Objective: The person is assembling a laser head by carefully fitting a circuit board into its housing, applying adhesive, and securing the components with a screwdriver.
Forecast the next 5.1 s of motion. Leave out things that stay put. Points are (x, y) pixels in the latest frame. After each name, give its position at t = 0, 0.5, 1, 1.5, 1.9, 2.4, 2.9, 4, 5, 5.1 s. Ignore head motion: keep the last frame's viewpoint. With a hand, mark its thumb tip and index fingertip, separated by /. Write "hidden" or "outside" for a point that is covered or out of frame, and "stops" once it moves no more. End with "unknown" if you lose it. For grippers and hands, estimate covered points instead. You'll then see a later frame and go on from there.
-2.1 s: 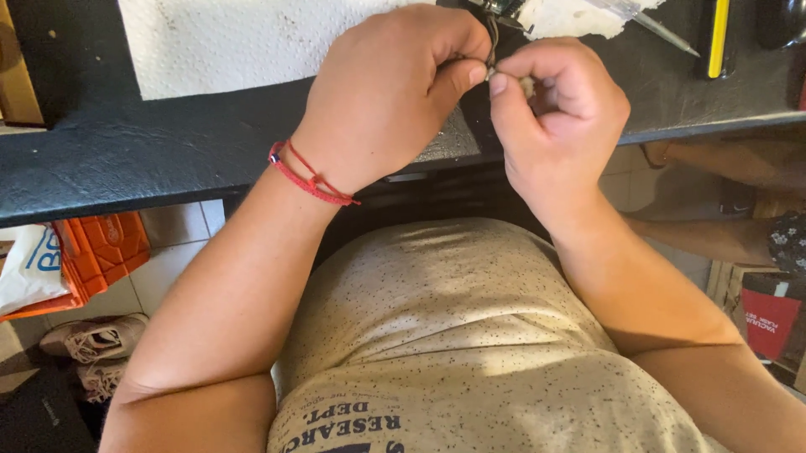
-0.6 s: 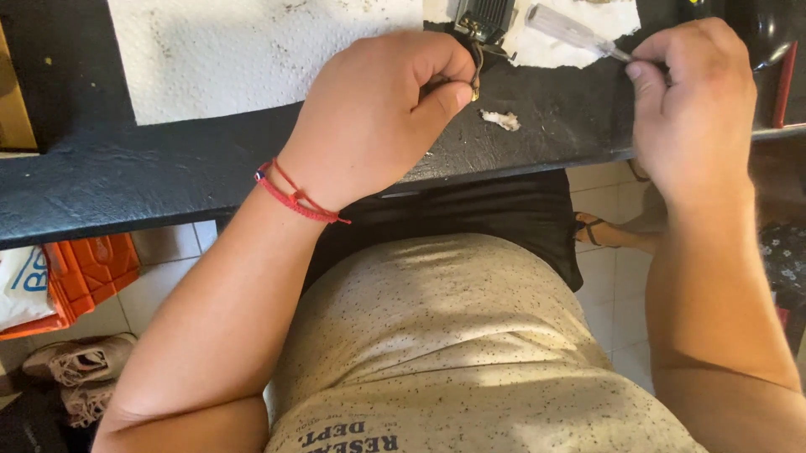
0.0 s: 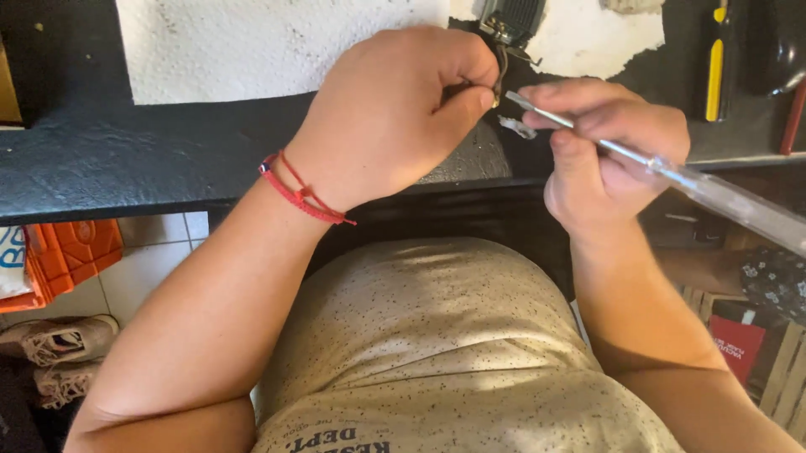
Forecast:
clear-handled screwdriver: (680, 177) (649, 184) (650, 189) (614, 212) (617, 211) (663, 180) (621, 206) (629, 209) (631, 206) (635, 202)
black laser module with wired brass diode: (510, 23) (509, 33) (510, 37) (512, 41) (510, 45) stops
right hand: (566, 134)/(587, 122) (540, 130)/(566, 139) (544, 135)/(572, 142) (530, 142)/(551, 159) (533, 140)/(555, 153) (550, 131)/(583, 134) (534, 140)/(555, 152) (536, 145)/(560, 159) (535, 142)/(562, 154) (536, 141)/(564, 151)

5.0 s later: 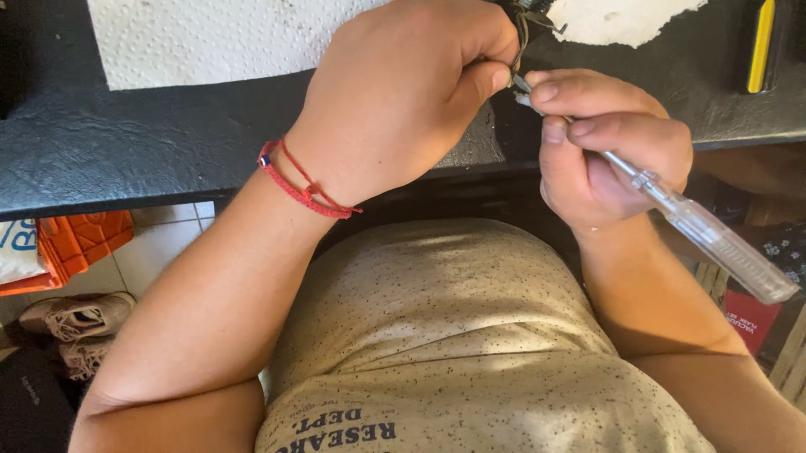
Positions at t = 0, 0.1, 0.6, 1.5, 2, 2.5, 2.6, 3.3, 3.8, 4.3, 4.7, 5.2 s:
clear-handled screwdriver: (662, 195) (668, 190) (685, 178) (695, 180) (682, 181) (684, 181) (683, 184) (645, 204) (690, 183) (680, 158) (685, 145) (746, 122)
right hand: (553, 120)/(584, 134) (555, 119)/(587, 130) (560, 116)/(594, 124) (572, 115)/(611, 122) (567, 113)/(596, 122) (563, 112)/(595, 123) (568, 115)/(600, 125) (549, 122)/(572, 136) (567, 123)/(601, 125) (556, 111)/(593, 113) (559, 107)/(611, 106) (633, 97)/(693, 87)

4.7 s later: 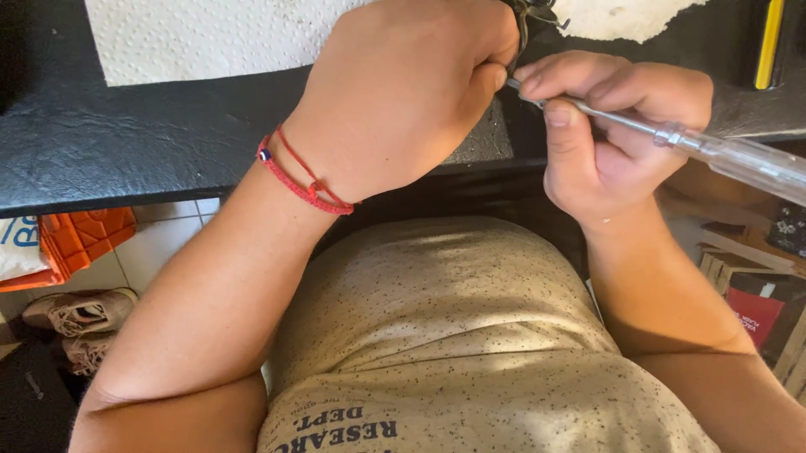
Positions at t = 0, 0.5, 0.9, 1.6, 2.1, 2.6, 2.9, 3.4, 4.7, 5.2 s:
clear-handled screwdriver: (693, 142) (756, 119) (757, 150) (745, 136) (589, 67) (577, 39) (519, 75) (618, 41) (561, 58) (518, 70)
small crumpled paper wad: (538, 97) (538, 97) (538, 97) (538, 97) (532, 81) (529, 73) (538, 68) (553, 58) (522, 50) (534, 58)
black laser module with wired brass diode: (531, 10) (538, 4) (539, 4) (534, 8) (535, 7) (530, 6) outside outside outside outside
left hand: (483, 64)/(474, 74) (487, 61)/(487, 73) (485, 62)/(489, 73) (475, 61)/(480, 73) (495, 66)/(494, 65) (488, 66)/(491, 66) (485, 71)/(477, 70) (484, 62)/(490, 68) (493, 62)/(486, 62) (486, 60)/(476, 72)
right hand: (562, 103)/(616, 102) (640, 93)/(701, 83) (627, 106)/(653, 95) (640, 94)/(629, 97) (540, 77)/(549, 92) (540, 69)/(540, 94) (527, 80)/(527, 101) (558, 53)/(554, 74) (543, 46)/(549, 73) (543, 86)/(539, 86)

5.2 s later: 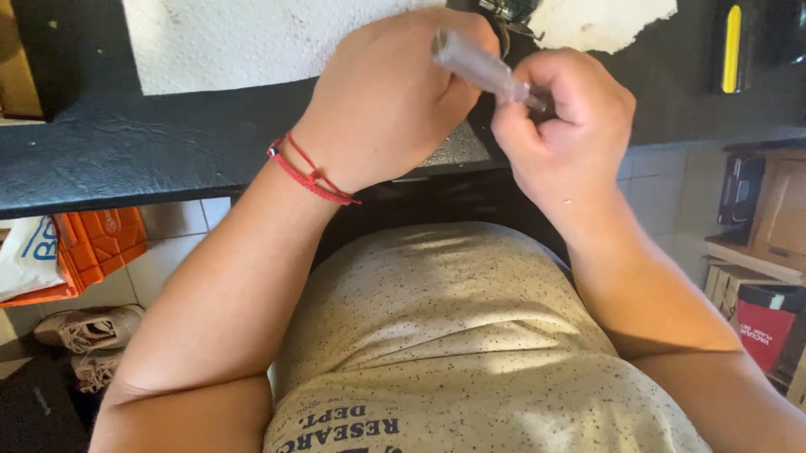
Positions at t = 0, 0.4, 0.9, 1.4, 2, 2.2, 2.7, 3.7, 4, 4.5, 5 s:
clear-handled screwdriver: (501, 82) (598, 55) (525, 43) (650, 37) (715, 77) (712, 68) (630, 78) (713, 53) (742, 71) (766, 97) (767, 89)
small crumpled paper wad: (512, 69) (521, 74) (494, 59) (549, 74) (509, 109) stops
black laser module with wired brass diode: (510, 13) (506, 15) (489, 17) (509, 8) outside outside outside outside stops
left hand: (470, 71)/(462, 82) (470, 70)/(472, 78) (470, 78)/(445, 84) (467, 75)/(473, 76) (468, 67)/(488, 68) (504, 59)/(478, 70) (497, 72)/(479, 91) (515, 125)/(512, 127) (482, 137)/(439, 152) (496, 110)/(470, 68) (502, 82)/(494, 48)
right hand: (524, 95)/(520, 95) (533, 76)/(541, 82) (508, 65)/(516, 79) (548, 72)/(562, 83) (624, 60)/(592, 64) (615, 61)/(588, 67) (599, 85)/(565, 93) (624, 88)/(611, 106) (647, 98)/(638, 134) (714, 55)/(628, 55) (644, 67)/(597, 46)

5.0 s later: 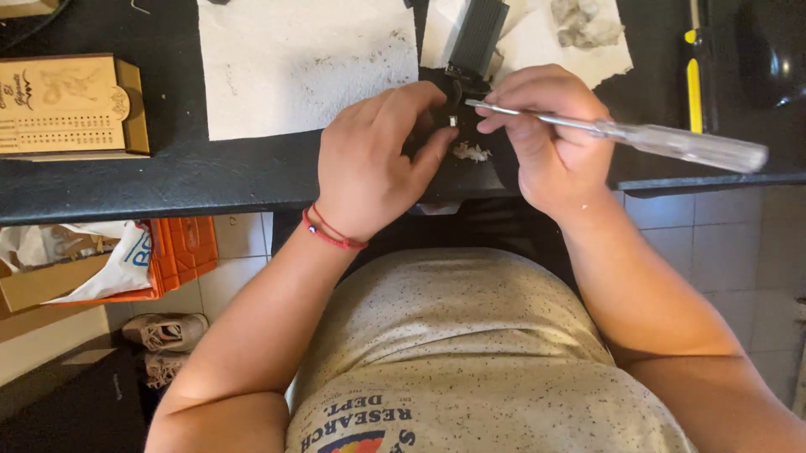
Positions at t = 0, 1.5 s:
left hand: (451, 130)/(440, 107) (438, 108)/(444, 91)
right hand: (523, 119)/(505, 104) (503, 120)/(493, 107)

